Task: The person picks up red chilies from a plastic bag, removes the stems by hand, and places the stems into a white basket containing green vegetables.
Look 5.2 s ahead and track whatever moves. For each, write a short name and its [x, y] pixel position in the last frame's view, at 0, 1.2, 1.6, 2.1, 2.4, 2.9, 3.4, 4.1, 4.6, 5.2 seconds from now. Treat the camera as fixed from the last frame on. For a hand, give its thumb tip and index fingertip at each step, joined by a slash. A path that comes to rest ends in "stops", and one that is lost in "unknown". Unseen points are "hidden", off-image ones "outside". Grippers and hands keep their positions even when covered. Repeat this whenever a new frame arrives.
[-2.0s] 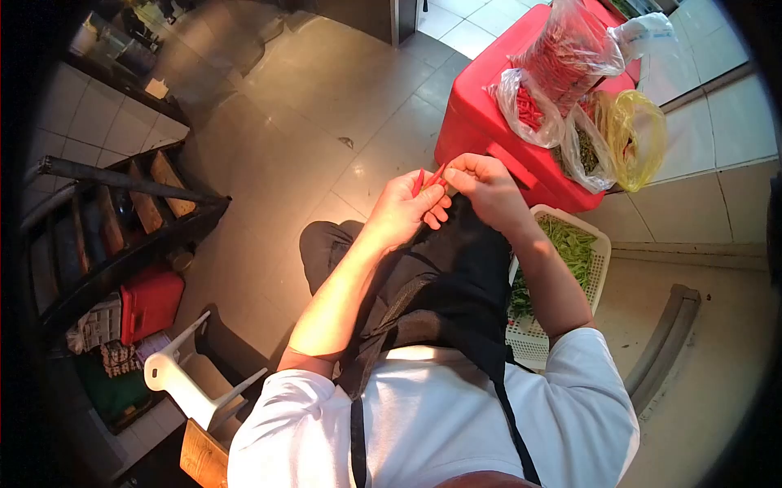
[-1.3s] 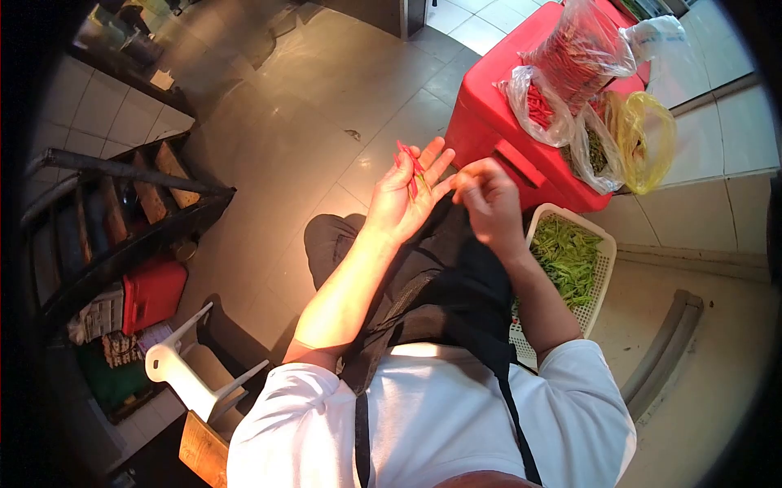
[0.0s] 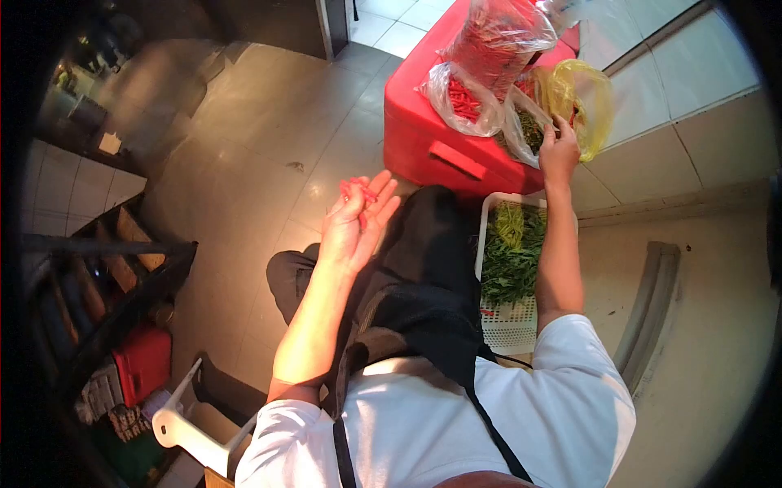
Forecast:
small bunch of red chilies: [357, 192] [367, 199] [365, 192] [370, 178] [373, 173] [377, 188] [389, 195] hidden hidden hidden
left hand: [352, 181]/[367, 179] [338, 172]/[369, 150] [335, 179]/[365, 152] [369, 189]/[373, 183] [368, 179]/[376, 174] [375, 191]/[381, 193] [384, 199]/[385, 193] [472, 106]/[472, 100] [499, 160]/[494, 142] [371, 206]/[367, 196]
right hand: [548, 122]/[552, 116] [370, 214]/[373, 197] [375, 199]/[371, 196] [412, 150]/[410, 142] [380, 188]/[383, 181] [392, 186]/[389, 189] [397, 192]/[396, 190] [554, 129]/[551, 119] [562, 115]/[568, 100] [550, 108]/[553, 95]

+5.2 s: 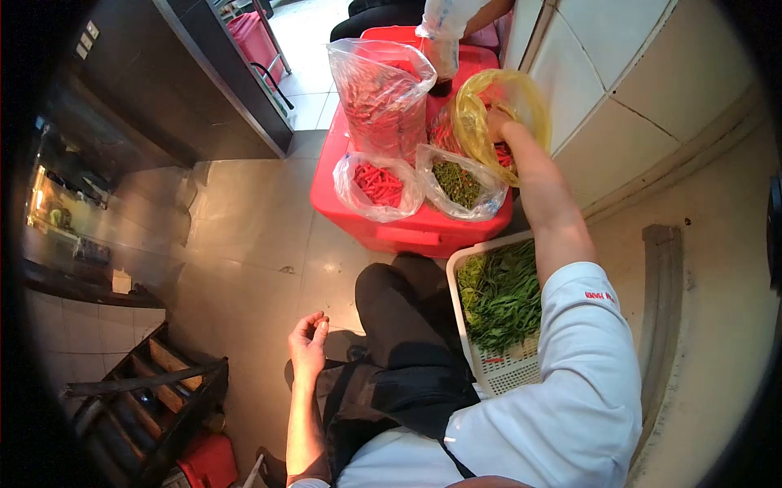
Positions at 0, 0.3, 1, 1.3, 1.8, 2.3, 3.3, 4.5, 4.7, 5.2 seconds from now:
large handful of red chilies: hidden hidden [491, 99] [492, 97] [500, 104] [509, 107] [306, 313] [299, 304] [280, 306] [333, 289]
right hand: [479, 138]/[478, 119] [485, 133]/[481, 119] [485, 102]/[492, 88] [485, 102]/[498, 90] [492, 103]/[505, 100] [506, 106]/[505, 107] [311, 302]/[307, 308] [311, 314]/[320, 321] [306, 293]/[307, 298] [358, 258]/[354, 259]

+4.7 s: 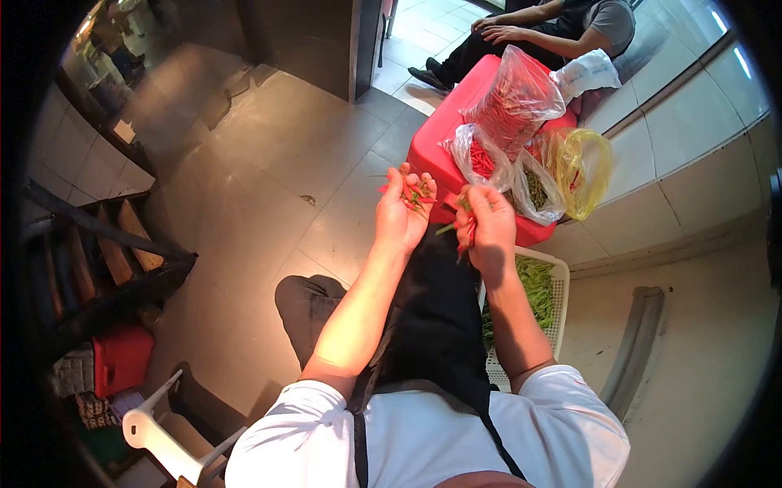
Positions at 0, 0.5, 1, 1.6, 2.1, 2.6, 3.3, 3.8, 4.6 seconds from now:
large handful of red chilies: [413, 194] [465, 204] [537, 174] [536, 164] [538, 170] [539, 165] [547, 167] [535, 164] [422, 199]
left hand: [393, 169]/[404, 165] [452, 176]/[461, 175] [545, 159]/[545, 162] [535, 141]/[541, 149] [541, 157]/[545, 156] [542, 155]/[546, 152] [552, 157]/[559, 155] [543, 159]/[547, 155] [429, 187]/[435, 175]
right hand: [474, 187]/[464, 193] [504, 188]/[496, 188] [555, 170]/[550, 172] [573, 158]/[567, 160] [575, 157]/[569, 159] [548, 178]/[547, 171] [563, 155]/[561, 157] [561, 142]/[556, 145] [451, 132]/[444, 136]

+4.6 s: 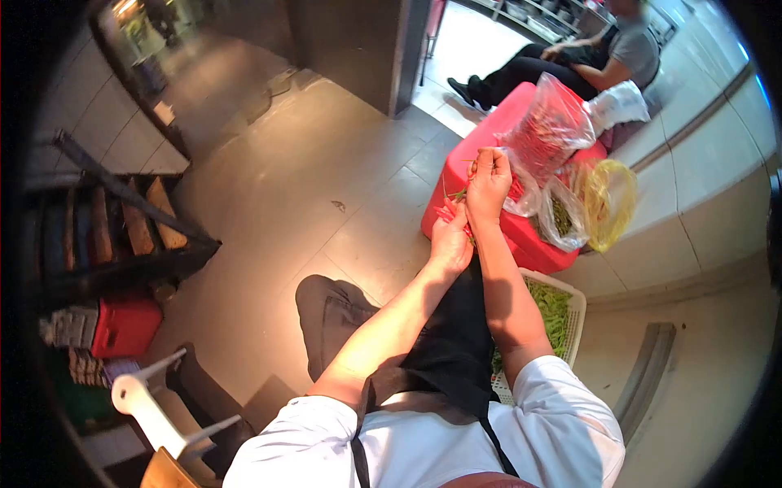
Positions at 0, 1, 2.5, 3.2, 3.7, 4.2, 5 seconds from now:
large handful of red chilies: [451, 212] [420, 216] [405, 220] [434, 235] [419, 207] [417, 208] [445, 226]
left hand: [459, 201]/[466, 191] [409, 202]/[421, 194] [393, 203]/[403, 199] [436, 218]/[447, 221] [413, 188]/[428, 187] [411, 190]/[423, 189] [448, 206]/[457, 210]
right hand: [485, 150]/[478, 154] [443, 214]/[442, 198] [470, 202]/[466, 198] [449, 207]/[454, 200] [440, 227]/[447, 223] [438, 234]/[438, 236] [488, 212]/[483, 212]

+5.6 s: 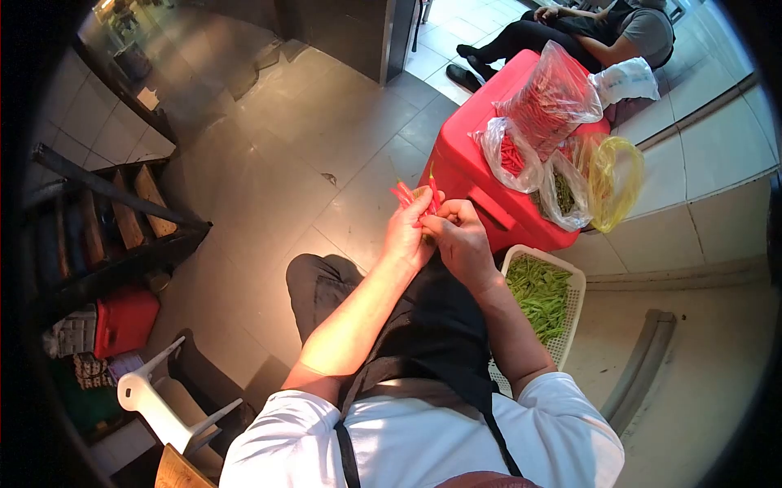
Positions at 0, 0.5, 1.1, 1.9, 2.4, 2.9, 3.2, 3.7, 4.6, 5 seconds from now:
large handful of red chilies: [419, 201] [434, 204] [411, 200] [335, 184] [314, 171] [329, 166] [347, 175] [392, 241] [429, 207] [414, 212]
single red chili: hidden hidden hidden [392, 216] [404, 234] [374, 181] [379, 152] hidden hidden hidden
left hand: [422, 188]/[428, 188] [437, 186]/[445, 185] [421, 183]/[426, 181] [339, 173]/[345, 169] [319, 168]/[321, 174] [332, 160]/[338, 159] [345, 161]/[359, 158] [410, 232]/[414, 226] [453, 228]/[447, 220] [439, 229]/[432, 219]
right hand: [428, 235]/[428, 222] [482, 207]/[487, 204] [473, 216]/[477, 199] [409, 209]/[414, 208] [403, 237]/[410, 236] [377, 183]/[382, 184] [391, 146]/[387, 143] [428, 230]/[425, 220] [457, 218]/[455, 211] [473, 195]/[465, 197]

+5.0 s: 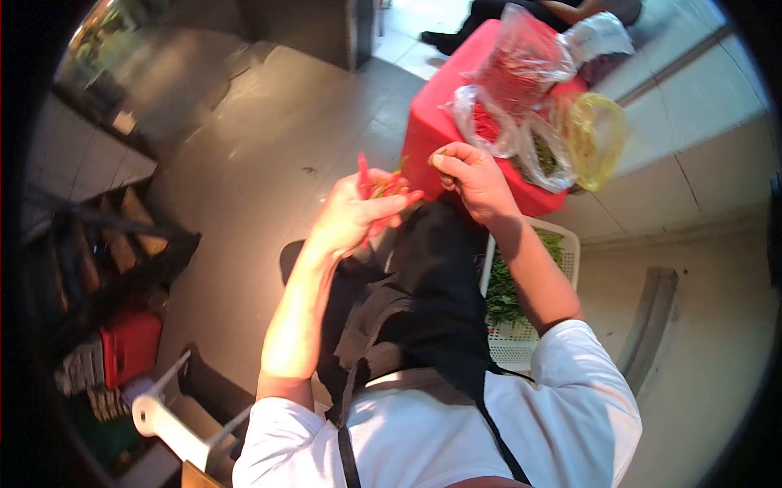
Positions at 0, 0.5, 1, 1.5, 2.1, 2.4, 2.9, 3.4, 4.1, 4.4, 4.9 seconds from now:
large handful of red chilies: [380, 185] [407, 188] [412, 182] [419, 184] [415, 193] [419, 186] [439, 112] [443, 83] [454, 61] [457, 79] [454, 80]
small clear bag of red chilies: [485, 121] [485, 121] [485, 121] [485, 121] [485, 121] [485, 121] [484, 121] [490, 105] [504, 98] [497, 101] [493, 109]
left hand: [408, 198]/[401, 190] [428, 190]/[423, 182] [435, 186]/[431, 178] [424, 166]/[432, 165] [424, 175]/[432, 176] [430, 164]/[435, 166] [449, 103]/[452, 109] [451, 66]/[454, 72] [468, 48]/[468, 55] [471, 64]/[471, 69] [468, 63]/[468, 67]
right hand: [441, 161]/[434, 165] [563, 145]/[565, 144] [477, 169]/[469, 157] [496, 130]/[495, 132] [519, 107]/[525, 103] [515, 122]/[527, 118] [521, 137]/[506, 134] [535, 117]/[537, 117] [557, 114]/[564, 103] [528, 102]/[529, 90] [484, 114]/[489, 133]

